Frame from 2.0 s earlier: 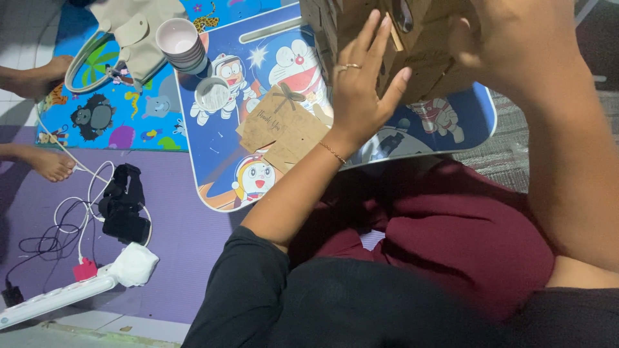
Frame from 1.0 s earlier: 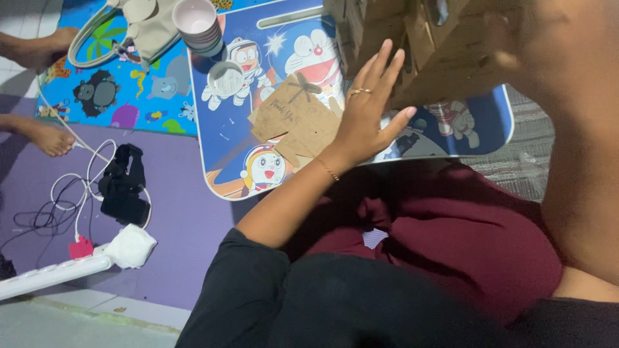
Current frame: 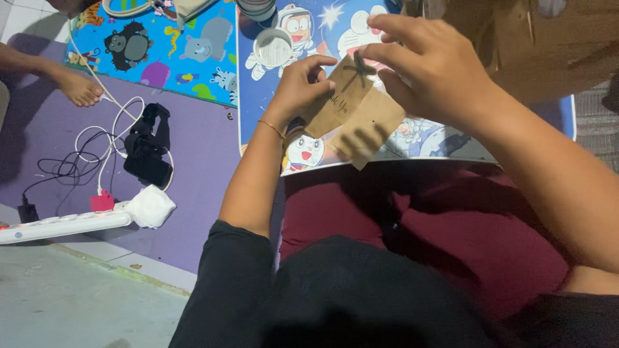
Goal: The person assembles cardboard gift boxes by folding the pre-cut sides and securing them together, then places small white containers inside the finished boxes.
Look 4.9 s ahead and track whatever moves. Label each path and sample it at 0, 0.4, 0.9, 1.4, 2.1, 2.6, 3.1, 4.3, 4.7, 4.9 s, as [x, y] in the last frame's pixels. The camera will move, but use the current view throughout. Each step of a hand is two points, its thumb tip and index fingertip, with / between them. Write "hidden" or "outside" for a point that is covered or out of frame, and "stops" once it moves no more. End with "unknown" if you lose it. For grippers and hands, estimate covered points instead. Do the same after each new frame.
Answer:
brown cardboard Thank You gift box: [354, 108] [352, 82] [358, 62] [364, 53] [363, 60] [376, 73] [373, 81] [352, 55] stops
left hand: [331, 85]/[336, 64] [312, 63]/[314, 60] [324, 66]/[309, 30] [341, 84]/[323, 32] [331, 77]/[324, 35] [338, 82]/[336, 40] [343, 91]/[350, 48] [315, 66]/[336, 62] stops
right hand: [381, 63]/[365, 55] [384, 64]/[382, 54] [377, 58]/[399, 66] [387, 48]/[389, 59] [381, 48]/[377, 7] [403, 18]/[387, 16] [403, 50]/[383, 52] [404, 23]/[389, 50] [389, 50]/[397, 17] [409, 31]/[397, 28]

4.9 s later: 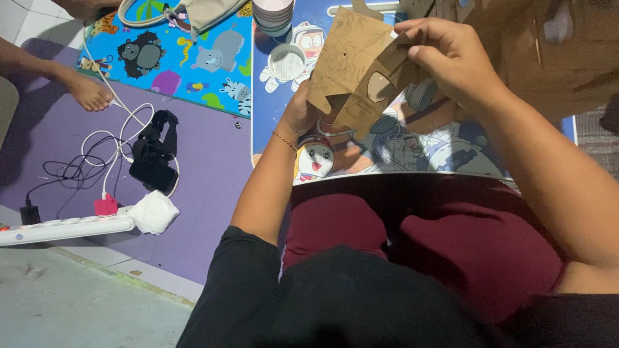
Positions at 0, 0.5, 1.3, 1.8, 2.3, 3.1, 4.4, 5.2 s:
brown cardboard Thank You gift box: [360, 70] [363, 76] [355, 59] [364, 74] [329, 98] [361, 110] [326, 90] [338, 105]
left hand: [319, 78]/[342, 75] [328, 84]/[345, 77] [320, 90]/[340, 67] [326, 80]/[342, 55] [317, 87]/[317, 53] [364, 164]/[323, 100] [336, 137]/[284, 99] [340, 148]/[300, 115]
right hand: [414, 51]/[402, 47] [393, 63]/[397, 28] [401, 38]/outside [401, 58]/[397, 29] [339, 130]/[333, 71] [366, 71]/[369, 77] [371, 111]/[358, 73] [349, 121]/[373, 117]

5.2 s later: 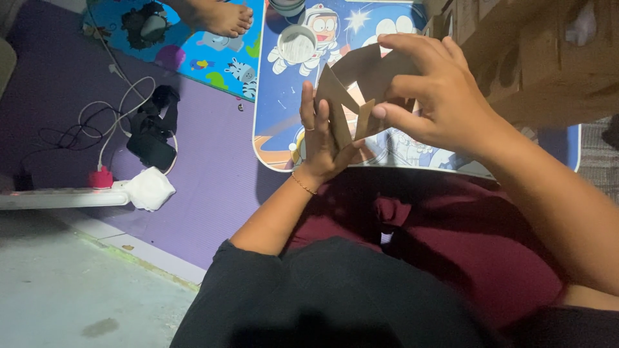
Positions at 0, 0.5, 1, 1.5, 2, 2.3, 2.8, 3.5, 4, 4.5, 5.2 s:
brown cardboard Thank You gift box: [363, 95] [365, 98] [366, 118] [363, 117] [368, 111] [370, 115] [368, 113] [369, 108] [366, 112] [369, 114] [371, 114]
left hand: [358, 140]/[322, 102] [369, 143]/[329, 102] [376, 145]/[369, 107] [380, 152]/[354, 99] [379, 152]/[328, 95] [382, 145]/[333, 95] [377, 154]/[320, 102] [368, 151]/[317, 86] [369, 152]/[321, 94] [371, 153]/[337, 98] [371, 155]/[325, 108]
right hand: [375, 112]/[399, 110] [371, 129]/[366, 112] [352, 153]/[345, 124] [349, 133]/[359, 107] [361, 128]/[368, 99] [353, 126]/[362, 106] [379, 118]/[382, 49] [373, 117]/[374, 101] [374, 126]/[370, 108] [374, 133]/[364, 103] [389, 120]/[378, 75]

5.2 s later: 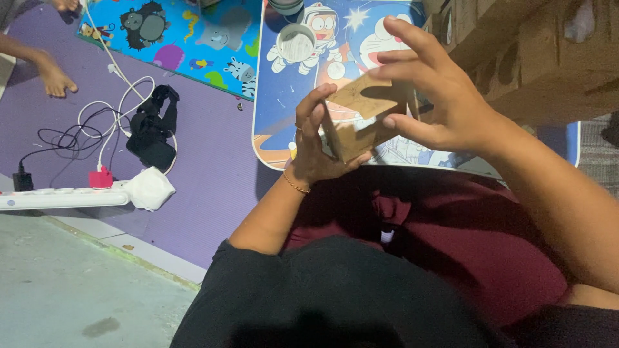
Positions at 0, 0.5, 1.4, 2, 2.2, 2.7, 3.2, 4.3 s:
brown cardboard Thank You gift box: [368, 114] [365, 110] [361, 114] [371, 119] [372, 120] [372, 122] [378, 116] [374, 87]
left hand: [369, 154]/[321, 108] [368, 154]/[322, 110] [352, 151]/[318, 91] [366, 156]/[338, 97] [364, 158]/[338, 98] [358, 159]/[339, 96] [367, 158]/[353, 103] [375, 149]/[336, 110]
right hand: [385, 120]/[374, 74] [372, 114]/[371, 100] [406, 107]/[409, 14] [377, 132]/[368, 80] [382, 115]/[373, 91] [392, 92]/[379, 84] [398, 78]/[386, 68] [417, 44]/[418, 64]

